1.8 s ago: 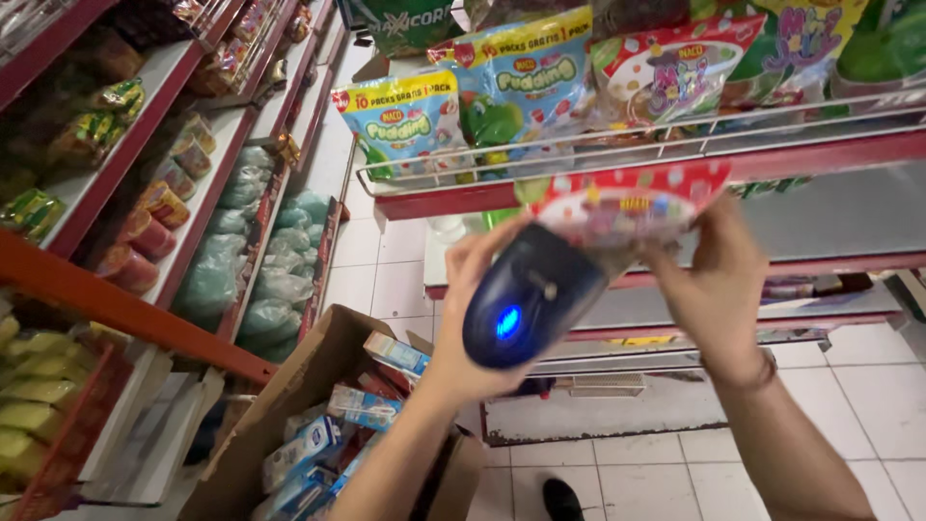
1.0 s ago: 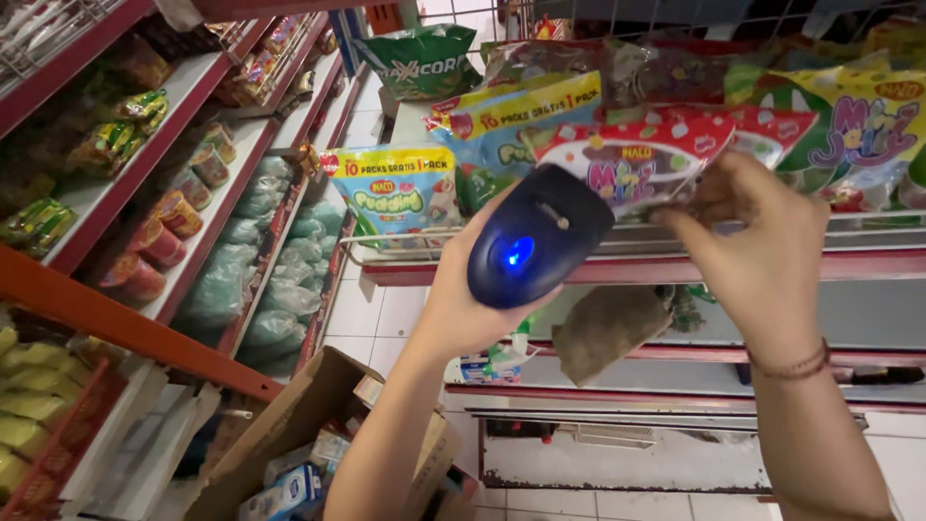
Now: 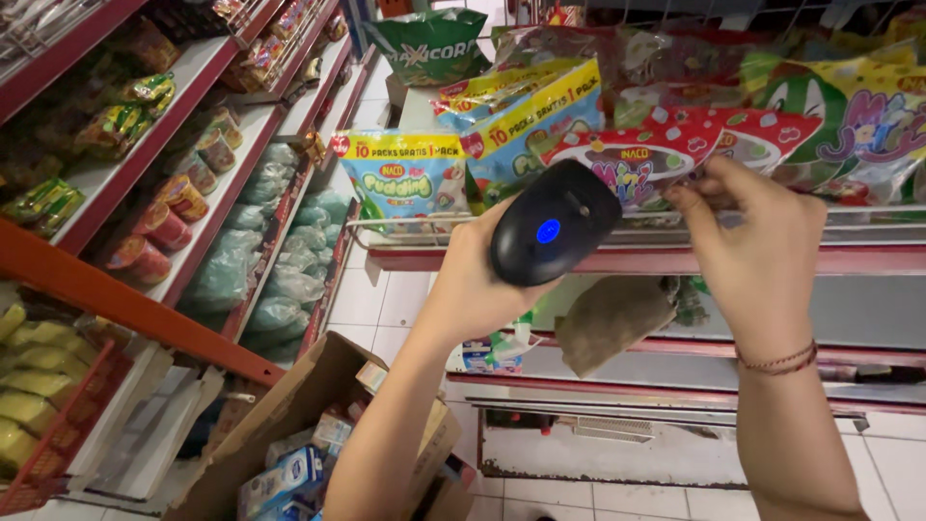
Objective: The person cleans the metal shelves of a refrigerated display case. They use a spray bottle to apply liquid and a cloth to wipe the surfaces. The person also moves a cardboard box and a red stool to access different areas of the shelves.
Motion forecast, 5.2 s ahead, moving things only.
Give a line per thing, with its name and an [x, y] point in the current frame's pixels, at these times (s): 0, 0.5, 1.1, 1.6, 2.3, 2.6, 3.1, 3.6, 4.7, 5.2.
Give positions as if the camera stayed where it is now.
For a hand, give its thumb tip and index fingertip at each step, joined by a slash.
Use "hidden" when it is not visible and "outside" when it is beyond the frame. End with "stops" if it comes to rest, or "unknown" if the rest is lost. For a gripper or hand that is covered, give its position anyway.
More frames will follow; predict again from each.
black barcode scanner: [554, 223] [450, 405] outside outside outside outside outside outside outside outside
red and white mini jelly pouch: [637, 171] [596, 175] stops
yellow and green mini jelly pouch: hidden hidden hidden hidden outside [342, 504] [482, 512] outside [916, 443] outside
left hand: [562, 273]/[555, 191] [471, 443]/[447, 392] outside outside outside outside outside outside outside/[826, 518] outside
right hand: [675, 185]/[694, 189] [620, 252]/[659, 247] outside outside outside [352, 483]/[343, 472] [506, 483]/[503, 456] [704, 505]/outside outside outside

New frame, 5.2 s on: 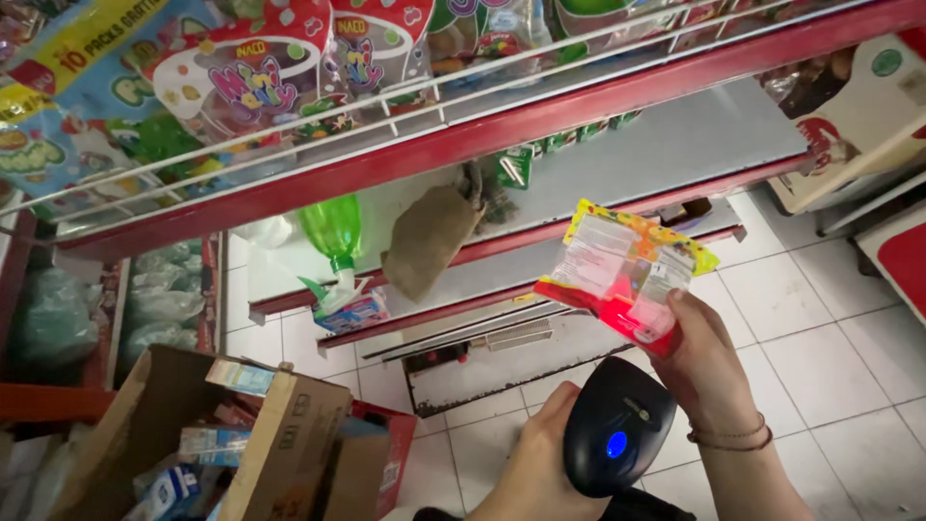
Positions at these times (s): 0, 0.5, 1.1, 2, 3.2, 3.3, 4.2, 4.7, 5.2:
black barcode scanner: [618, 426] [599, 438] [480, 425] [400, 104] [416, 109] [416, 115] [398, 159] [413, 335] [391, 270]
yellow and green mini jelly pouch: [625, 275] [581, 282] [562, 296] [499, 7] [488, 30] [492, 37] [494, 40] [494, 40] hidden
left hand: [617, 471]/[607, 419] [583, 441]/[588, 391] [526, 457]/[515, 361] [441, 173]/[372, 63] [444, 168]/[388, 65] [443, 172]/[395, 71] [432, 232]/[349, 104] [437, 347]/[426, 329] [420, 365]/[406, 332]
right hand: [677, 294]/[643, 284] [632, 356]/[606, 310] [584, 333]/[600, 280] [518, 65]/[557, 50] [518, 52]/[542, 45] [526, 61]/[549, 48] [554, 111]/[572, 75] [457, 419]/[433, 384] [423, 337]/[408, 308]

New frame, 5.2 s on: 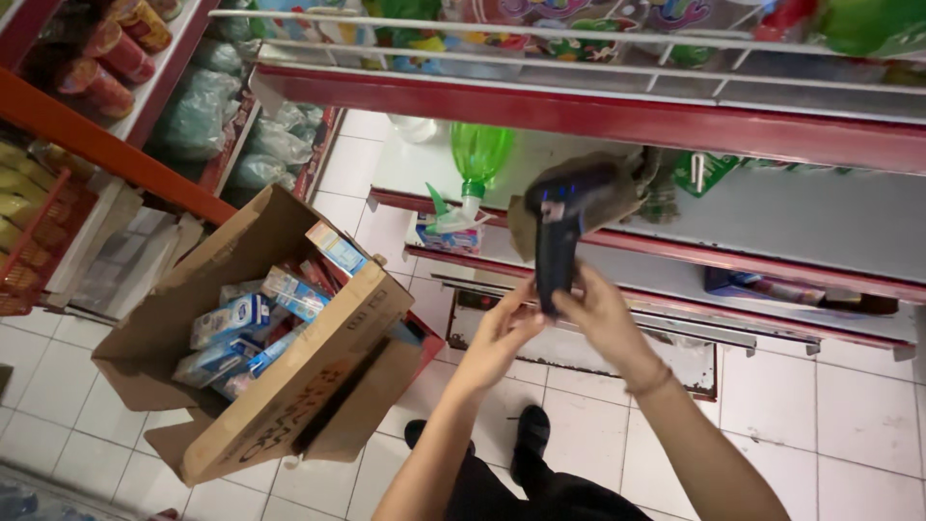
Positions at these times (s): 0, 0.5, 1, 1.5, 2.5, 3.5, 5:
black barcode scanner: [564, 214] [536, 176] [526, 174] [510, 155] hidden hidden hidden
cardboard box of milk cartons: [258, 333] [258, 333] [258, 333] [258, 333] [268, 329] [304, 319] [393, 404]
left hand: [542, 321]/[540, 281] [535, 257]/[530, 223] [527, 242]/[519, 208] [422, 416]/[416, 393] [276, 434]/[275, 427] [226, 253]/[216, 247] [342, 334]/[326, 328]
right hand: [555, 296]/[553, 260] [539, 229]/[551, 224] [542, 241]/[561, 232] [442, 347]/[441, 330] [319, 385]/[297, 383] [299, 351]/[316, 334] [417, 504]/outside

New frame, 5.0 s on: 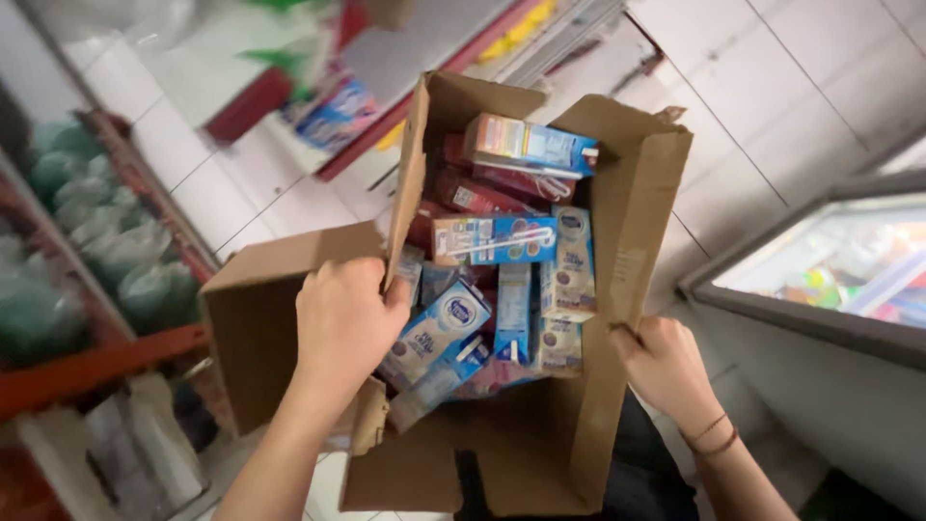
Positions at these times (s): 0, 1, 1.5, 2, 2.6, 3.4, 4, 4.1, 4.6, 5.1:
cardboard box of milk cartons: [506, 289] [692, 203] [692, 204] [690, 208] [690, 207] [653, 235] stops
empty brown cardboard box: [275, 326] [275, 326] [275, 326] [275, 326] [275, 326] [275, 326] [275, 326] [275, 326] [382, 357] [440, 312]
left hand: [402, 280]/[379, 296] [692, 147]/[684, 148] [692, 141]/[688, 145] [687, 141]/[687, 147] [682, 141]/[682, 138] [707, 149]/[700, 134] [440, 317]/[424, 312] [385, 346]/[366, 353] [338, 378]/[333, 391] [391, 360]/[389, 373]
right hand: [615, 329]/[632, 347] [747, 227]/[747, 236] [729, 229]/[725, 237] [724, 230]/[722, 240] [723, 229]/[719, 238] [751, 188]/[744, 191] [535, 265]/[546, 273] [509, 291]/[532, 299] [523, 338]/[541, 340] [588, 310]/[605, 322]

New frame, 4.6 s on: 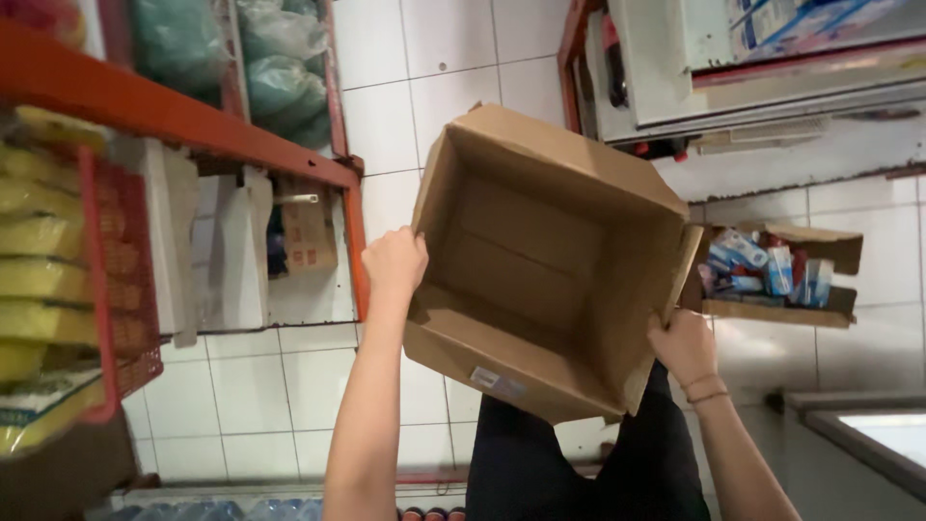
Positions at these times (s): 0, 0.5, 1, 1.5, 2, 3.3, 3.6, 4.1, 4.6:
empty brown cardboard box: [547, 268] [628, 277] [776, 294] outside outside [908, 301] stops
red Bintang crate stool: [922, 225] [922, 225] [922, 225] [922, 225] [922, 225] [922, 225] [922, 225] [922, 225] [518, 244]
left hand: [421, 233]/[407, 242] [498, 252]/[484, 262] [680, 229]/[649, 237] outside outside outside [898, 225]/[916, 205] [563, 218]/[562, 203] [472, 236]/[457, 210]
right hand: [648, 311]/[662, 322] [749, 327]/[754, 349] [902, 386]/[888, 402] outside outside outside outside [766, 231]/[750, 230] [615, 257]/[605, 258]

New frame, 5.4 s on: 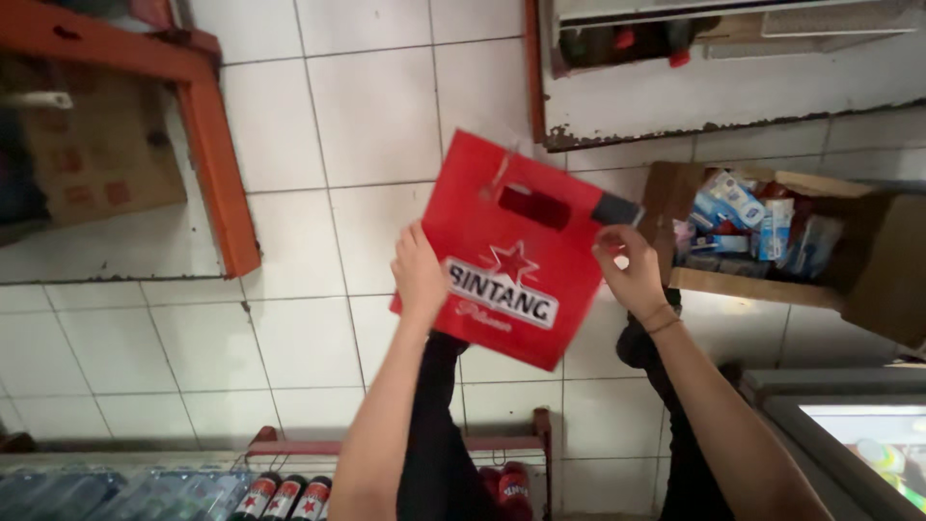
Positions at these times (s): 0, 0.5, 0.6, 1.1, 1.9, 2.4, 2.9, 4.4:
cardboard box of milk cartons: [755, 232] [755, 232] [755, 232] [755, 232] [755, 232] [813, 202] [767, 189] [791, 188]
empty brown cardboard box: [890, 275] [890, 275] [890, 275] [890, 275] [890, 275] [890, 275] [890, 275] outside
red Bintang crate stool: [514, 253] [598, 303] [590, 302] [584, 259] [704, 309] stops
left hand: [448, 262]/[418, 222] [557, 240]/[557, 204] [594, 224]/[595, 194] [614, 236]/[614, 204] [763, 183]/[760, 151] outside outside outside
right hand: [597, 249]/[601, 236] [749, 232]/[755, 218] [789, 240]/[799, 223] outside outside outside outside outside

